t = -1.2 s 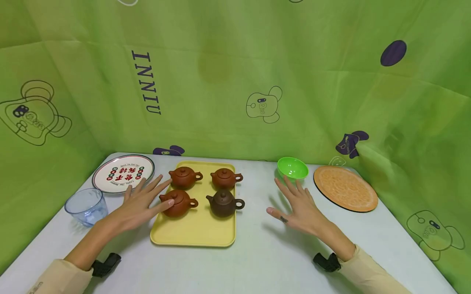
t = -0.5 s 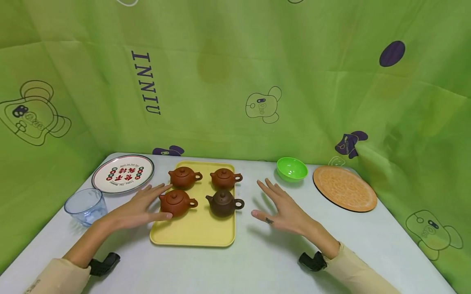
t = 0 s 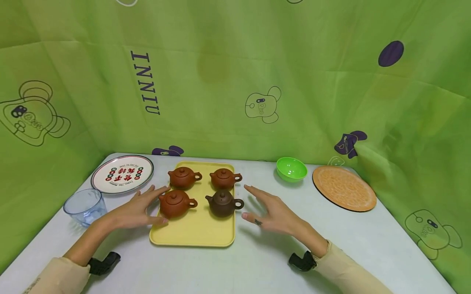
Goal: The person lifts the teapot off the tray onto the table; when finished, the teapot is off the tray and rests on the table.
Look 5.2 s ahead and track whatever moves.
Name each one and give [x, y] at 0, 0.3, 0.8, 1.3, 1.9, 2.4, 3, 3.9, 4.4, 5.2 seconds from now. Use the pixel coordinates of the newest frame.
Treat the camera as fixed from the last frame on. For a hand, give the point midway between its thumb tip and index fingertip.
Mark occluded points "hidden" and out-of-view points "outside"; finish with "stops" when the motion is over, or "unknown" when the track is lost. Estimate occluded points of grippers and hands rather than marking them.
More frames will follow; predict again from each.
dark brown clay teapot: [222, 203] [222, 203] [222, 203] [222, 203] [222, 204] [222, 204] [224, 202] [250, 191] [259, 187] [258, 187]
right hand: [243, 201] [239, 203] [236, 205] [236, 205] [236, 204] [236, 203] [239, 201] [265, 190] [274, 186] [273, 186]

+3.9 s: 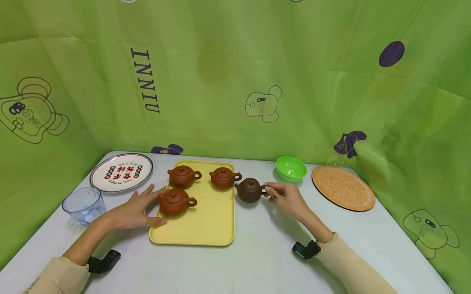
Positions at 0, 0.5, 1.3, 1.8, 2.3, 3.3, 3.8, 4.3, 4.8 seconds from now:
dark brown clay teapot: [249, 190] [259, 187] stops
right hand: [264, 189] [274, 185] [273, 185] [271, 184] [271, 184] [252, 177] [219, 188] [199, 199] [189, 202]

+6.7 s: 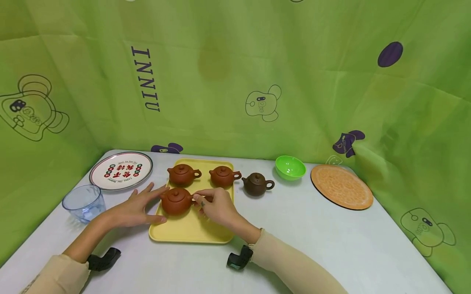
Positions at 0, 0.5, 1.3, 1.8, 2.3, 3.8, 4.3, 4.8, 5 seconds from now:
red clay teapot: [177, 201] [182, 201] [212, 189] [233, 185] [251, 182] [292, 186] [290, 189] stops
right hand: [191, 198] [197, 197] [228, 186] [249, 181] [268, 178] [309, 182] [306, 186] stops

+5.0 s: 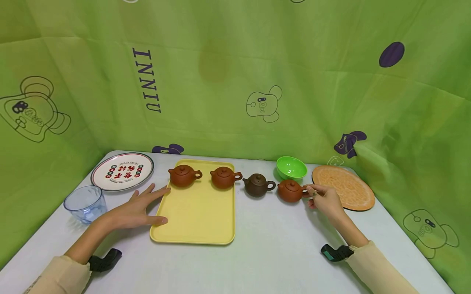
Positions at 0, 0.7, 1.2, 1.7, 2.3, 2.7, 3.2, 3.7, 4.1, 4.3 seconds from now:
right hand: [306, 188] [307, 189] [308, 188] [308, 178] [283, 173] [262, 173] [244, 172] [236, 176] [234, 180] [234, 181]

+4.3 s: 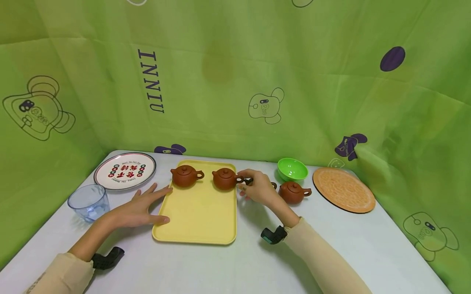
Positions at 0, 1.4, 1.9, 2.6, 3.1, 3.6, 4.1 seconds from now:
red clay teapot: [224, 178] [222, 181] [222, 180] [221, 185] [225, 185] [237, 191] [249, 199]
right hand: [236, 181] [231, 185] [232, 185] [234, 185] [238, 185] [252, 189] [265, 197]

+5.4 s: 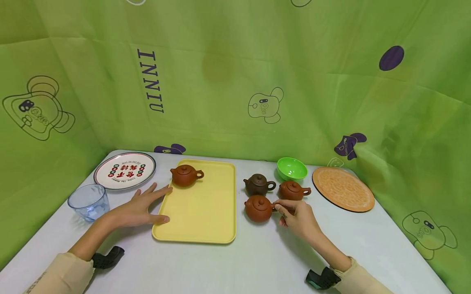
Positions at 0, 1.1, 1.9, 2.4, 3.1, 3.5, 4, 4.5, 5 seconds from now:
right hand: [274, 207] [276, 202] [247, 192] [220, 186] [203, 174] [201, 173] stops

